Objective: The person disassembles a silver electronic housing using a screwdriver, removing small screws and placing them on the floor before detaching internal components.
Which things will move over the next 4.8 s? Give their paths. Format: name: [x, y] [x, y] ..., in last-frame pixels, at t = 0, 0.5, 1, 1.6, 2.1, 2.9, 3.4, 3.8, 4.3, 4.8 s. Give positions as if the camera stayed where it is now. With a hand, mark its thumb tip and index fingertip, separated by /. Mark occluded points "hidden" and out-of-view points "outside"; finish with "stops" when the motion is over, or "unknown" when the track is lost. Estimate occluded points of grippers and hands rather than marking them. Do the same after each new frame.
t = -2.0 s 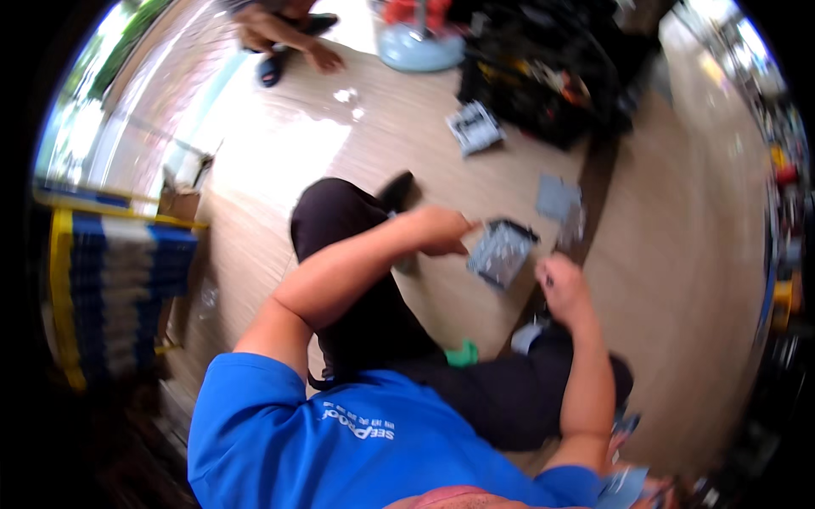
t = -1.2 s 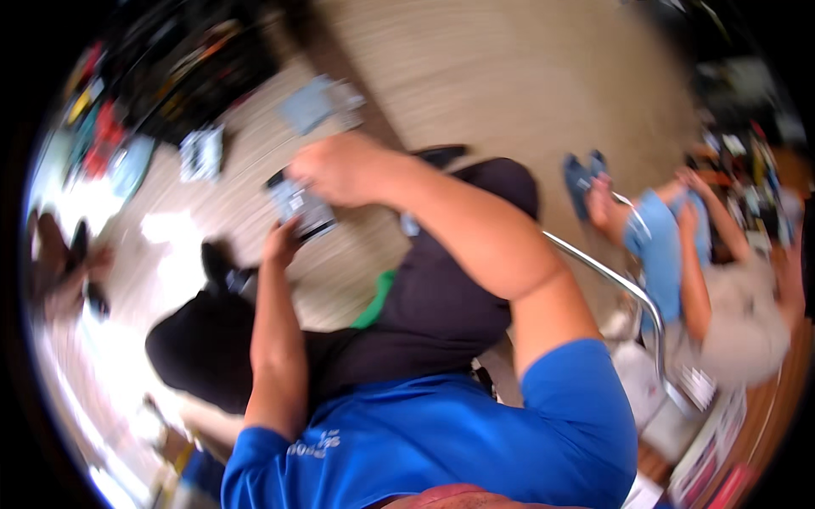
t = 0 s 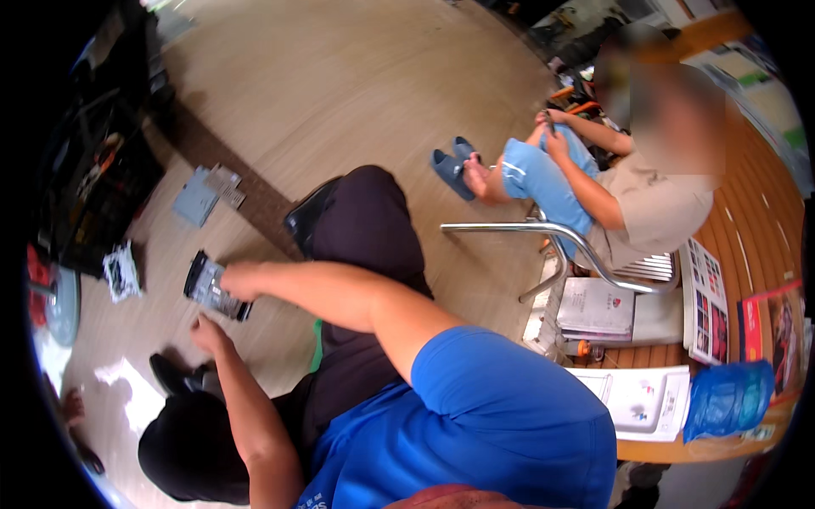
small screwdriver with green and black handle: hidden [247, 289] [242, 285] [246, 284] [245, 283] [258, 242] [258, 239] [262, 249] [267, 264] [274, 281]
small perforated metal shield plate: [225, 289] [225, 289] [225, 289] [225, 289] [225, 289] [225, 289] [225, 289] [225, 289] [235, 301] [244, 275]
left hand: [199, 310]/[201, 312] [238, 291]/[246, 298] [236, 295]/[241, 298] [243, 297]/[249, 298] [239, 294]/[244, 295] [234, 297]/[233, 292] [232, 306]/[231, 298] [228, 289]/[228, 281] [232, 295]/[229, 293] [221, 292]/[228, 288]
right hand: [235, 297]/[235, 293] [247, 296]/[246, 289] [241, 293]/[241, 290] [244, 295]/[245, 291] [242, 292]/[243, 287] [254, 247]/[258, 246] [253, 243]/[259, 242] [242, 261]/[247, 262] [243, 299]/[243, 295] [252, 271]/[254, 270]

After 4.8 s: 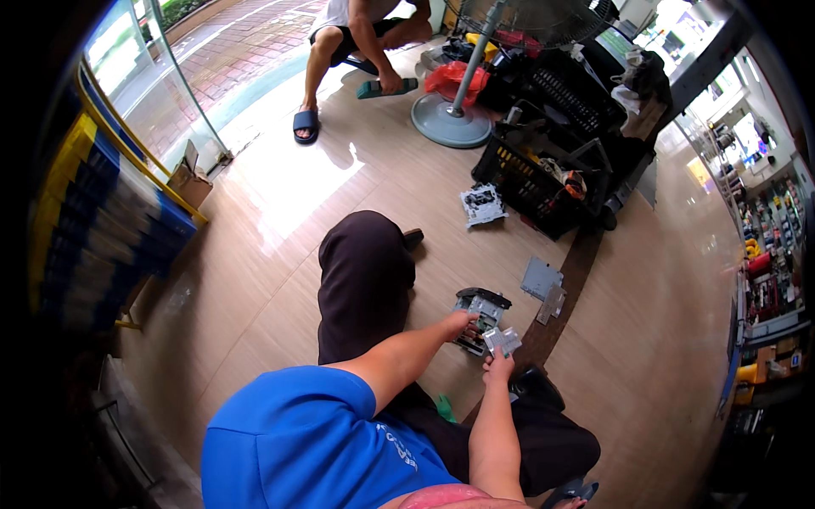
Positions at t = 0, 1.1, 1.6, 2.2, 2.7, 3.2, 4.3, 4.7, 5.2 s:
small screwdriver with green and black handle: [489, 363] [485, 374] [484, 366] [483, 372] [481, 375] [473, 370] hidden hidden hidden
left hand: [480, 315]/[479, 319] [479, 320]/[480, 328] [480, 323]/[480, 323] [480, 325]/[482, 324] [479, 328]/[480, 326] [471, 321]/[472, 321] [499, 264]/[518, 247] [481, 251]/[502, 236] [498, 254]/[518, 235]
right hand: [497, 343]/[497, 344] [502, 351]/[495, 356] [500, 345]/[494, 351] [498, 346]/[493, 352] [496, 348]/[492, 353] [494, 345]/[491, 347] [517, 332]/[518, 342] [532, 314]/[545, 322] [522, 339]/[526, 346]

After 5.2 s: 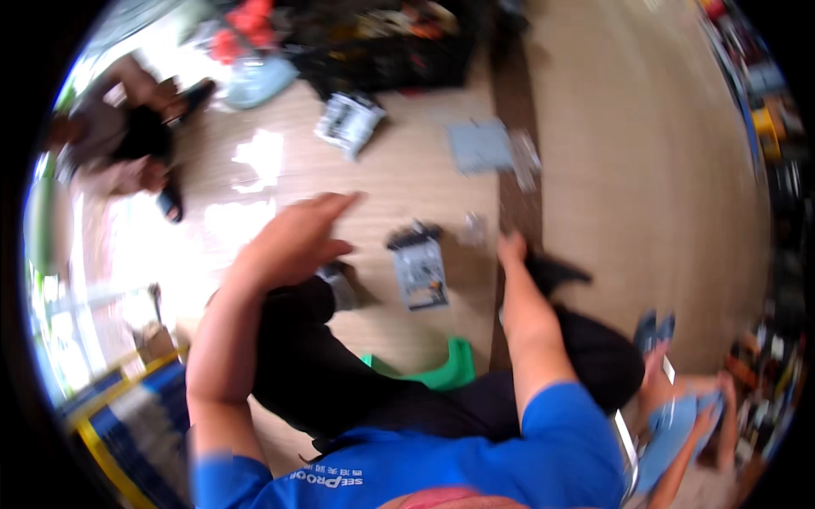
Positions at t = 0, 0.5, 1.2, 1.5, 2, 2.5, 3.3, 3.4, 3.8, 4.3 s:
small screwdriver with green and black handle: hidden hidden hidden hidden hidden [483, 208] [507, 195] [506, 183] [502, 178] [500, 240]
left hand: [323, 246]/[332, 187] [370, 257]/[368, 210] [372, 246]/[368, 196] [360, 249]/[358, 202] [348, 247]/[366, 197] [383, 251]/[409, 203] [343, 255]/[355, 207] [337, 254]/[348, 206] [341, 257]/[351, 206] [348, 255]/[361, 206]
right hand: [494, 208]/[506, 209] [479, 249]/[485, 244] [478, 252]/[489, 244] [465, 261]/[477, 255] [457, 256]/[464, 256] [475, 228]/[486, 213] [494, 196]/[497, 198] [496, 184]/[500, 185] [497, 177]/[501, 177] [494, 229]/[497, 233]

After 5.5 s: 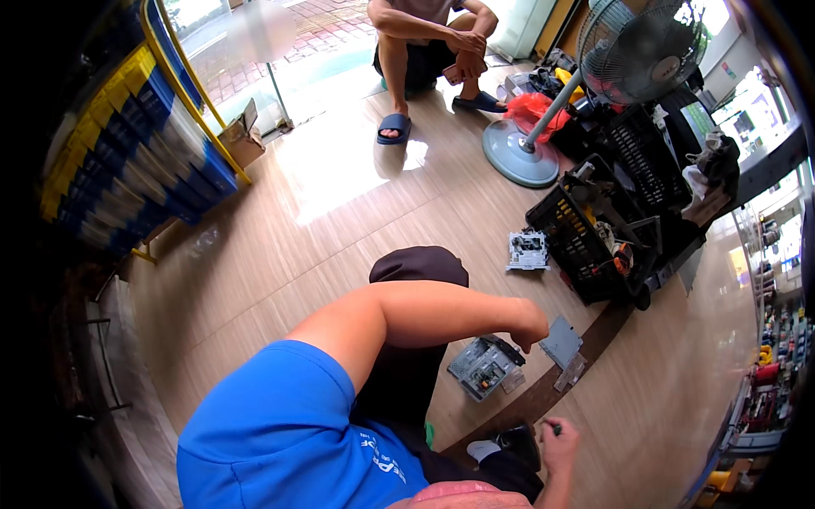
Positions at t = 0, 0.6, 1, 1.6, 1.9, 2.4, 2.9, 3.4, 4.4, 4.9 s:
small screwdriver with green and black handle: [555, 429] [525, 419] [531, 419] [530, 420] [527, 419] [527, 419] [525, 419] [522, 419] [518, 422] [514, 417]
right hand: [553, 420]/[553, 418] [516, 419]/[519, 413] [523, 416]/[525, 411] [526, 415]/[527, 409] [523, 415]/[524, 411] [519, 416]/[523, 413] [521, 415]/[523, 411] [518, 418]/[519, 412] [516, 421]/[516, 413] [508, 417]/[512, 413]

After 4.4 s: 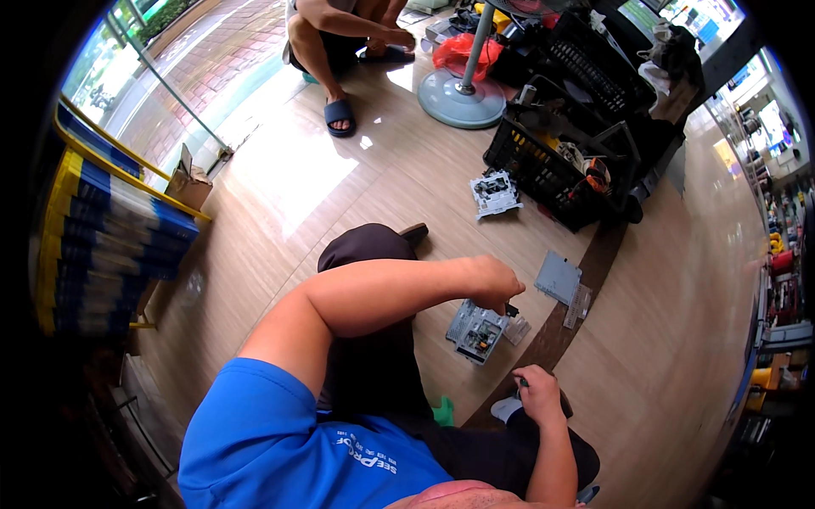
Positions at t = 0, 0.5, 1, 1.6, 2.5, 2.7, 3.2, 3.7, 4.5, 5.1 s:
small screwdriver with green and black handle: [523, 382] [517, 378] [503, 379] [633, 421] [654, 444] [644, 448] [604, 405] [589, 385] [596, 393] [585, 394]
small perforated metal shield plate: [516, 330] [516, 330] [516, 330] [516, 330] [519, 331] [526, 350] [485, 340] stops
left hand: [498, 315]/[511, 292] [495, 312]/[508, 288] [488, 314]/[507, 291] [526, 323]/[538, 309] [508, 336]/[505, 325] [515, 354]/[512, 343] [470, 344]/[472, 339] [468, 339]/[466, 326] [472, 339]/[478, 331] [475, 340]/[482, 332]
right hand: [521, 380]/[518, 373] [511, 379]/[513, 374] [509, 383]/[502, 370] [628, 404]/[635, 398] [638, 441]/[652, 434] [631, 433]/[644, 430] [597, 391]/[600, 386] [582, 375]/[586, 370] [589, 380]/[592, 375] [578, 383]/[581, 378]

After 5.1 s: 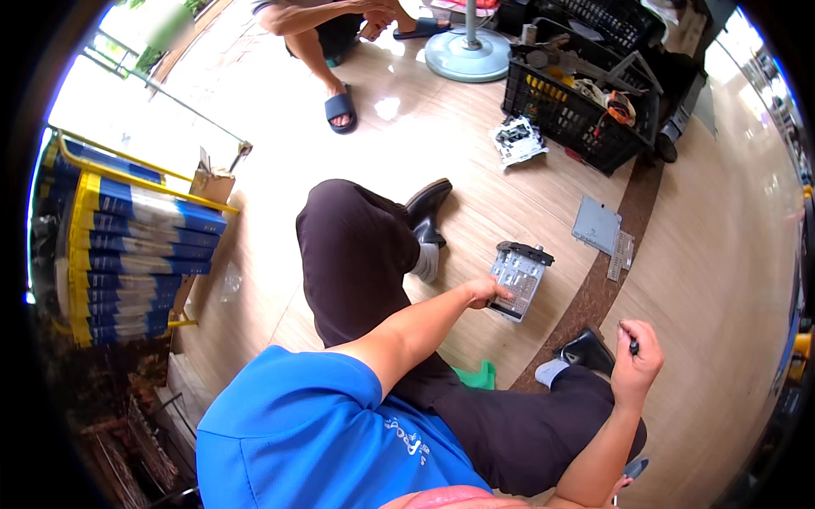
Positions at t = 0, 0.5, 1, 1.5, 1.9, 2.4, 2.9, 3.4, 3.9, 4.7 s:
silver car stereo housing with black faceplate: [518, 280] [517, 277] [518, 275] [518, 272] [529, 260] stops
small screwdriver with green and black handle: [633, 346] [631, 337] [627, 338] [611, 333] [585, 314] [547, 287] [543, 280] [552, 294] [567, 308] [552, 318]
left hand: [512, 296]/[519, 287] [511, 292]/[517, 285] [512, 288]/[519, 280] [510, 284]/[510, 274] [574, 269]/[584, 264] [556, 273]/[547, 283] [546, 272]/[540, 281] [543, 261]/[544, 279] [561, 278]/[554, 297] [547, 295]/[536, 311]
right hand: [624, 333]/[627, 327] [621, 324]/[623, 317] [618, 325]/[621, 317] [602, 324]/[606, 311] [576, 296]/[586, 277] [549, 293]/[562, 286] [544, 289]/[553, 282] [547, 295]/[558, 285] [562, 303]/[570, 294] [547, 313]/[551, 306]

